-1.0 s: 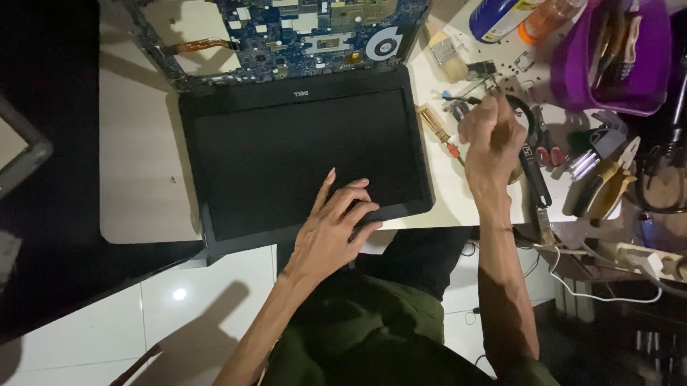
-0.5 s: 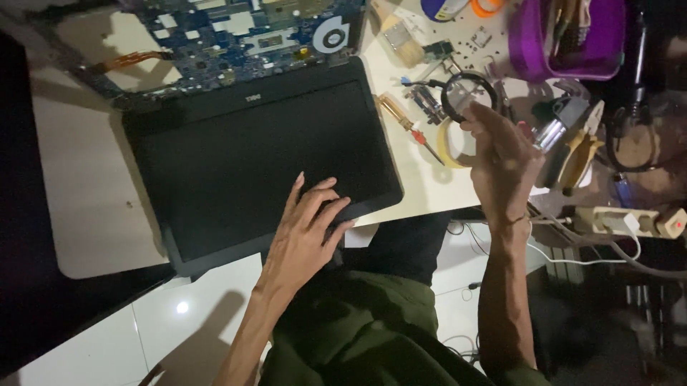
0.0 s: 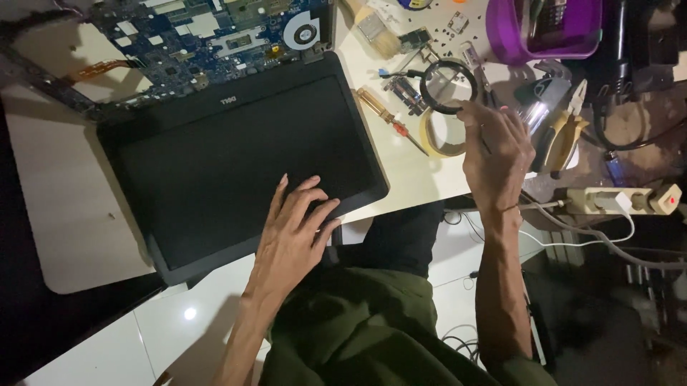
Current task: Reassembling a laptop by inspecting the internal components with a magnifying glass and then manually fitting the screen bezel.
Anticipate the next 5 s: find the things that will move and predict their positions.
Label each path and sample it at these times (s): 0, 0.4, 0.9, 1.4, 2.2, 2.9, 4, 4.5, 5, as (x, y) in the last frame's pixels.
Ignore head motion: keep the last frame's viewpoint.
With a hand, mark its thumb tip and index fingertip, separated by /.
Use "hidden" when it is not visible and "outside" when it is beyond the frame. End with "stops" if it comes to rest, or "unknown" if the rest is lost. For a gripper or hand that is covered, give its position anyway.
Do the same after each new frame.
Dell laptop with exposed motherboard: (233, 122) (233, 122) (233, 122) (233, 122) (233, 122) (227, 106) (220, 111) (211, 121) (219, 104)
left hand: (338, 222)/(338, 204) (335, 221)/(336, 204) (310, 233)/(315, 205) (263, 248)/(275, 232) (146, 202)/(98, 171) (101, 117)/(78, 131) (94, 130)/(71, 143) (120, 188)/(72, 170) (199, 258)/(207, 240)
right hand: (471, 113)/(463, 109) (466, 117)/(461, 116) (424, 163)/(411, 161) (371, 202)/(364, 188) (357, 187)/(357, 161) (325, 73)/(315, 55) (320, 55)/(322, 39) (307, 147)/(300, 132) (315, 226)/(307, 199)

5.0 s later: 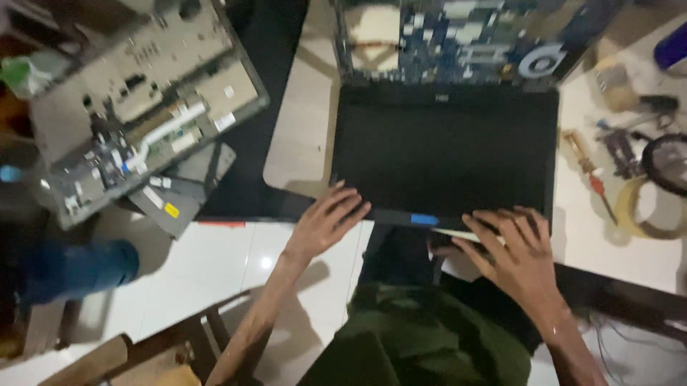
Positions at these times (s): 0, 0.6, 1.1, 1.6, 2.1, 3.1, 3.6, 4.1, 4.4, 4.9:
Dell laptop with exposed motherboard: (441, 112) (444, 102) (455, 104) (462, 96) (463, 98) (471, 98) stops
left hand: (352, 216)/(369, 205) (347, 195)/(360, 185) (367, 168)/(369, 158) (398, 162)/(403, 154) (408, 162)/(415, 155) (438, 159)/(443, 151) (461, 157)/(477, 153) (471, 162)/(489, 156) (482, 163)/(491, 158) (479, 160)/(499, 154)
right hand: (459, 243)/(468, 217) (521, 201)/(515, 194) (496, 171)/(493, 165) (462, 161)/(457, 152) (458, 163)/(454, 156) (508, 164)/(511, 156) (512, 167)/(511, 160) (516, 165)/(514, 163) (518, 169)/(529, 159) (542, 168)/(559, 160)

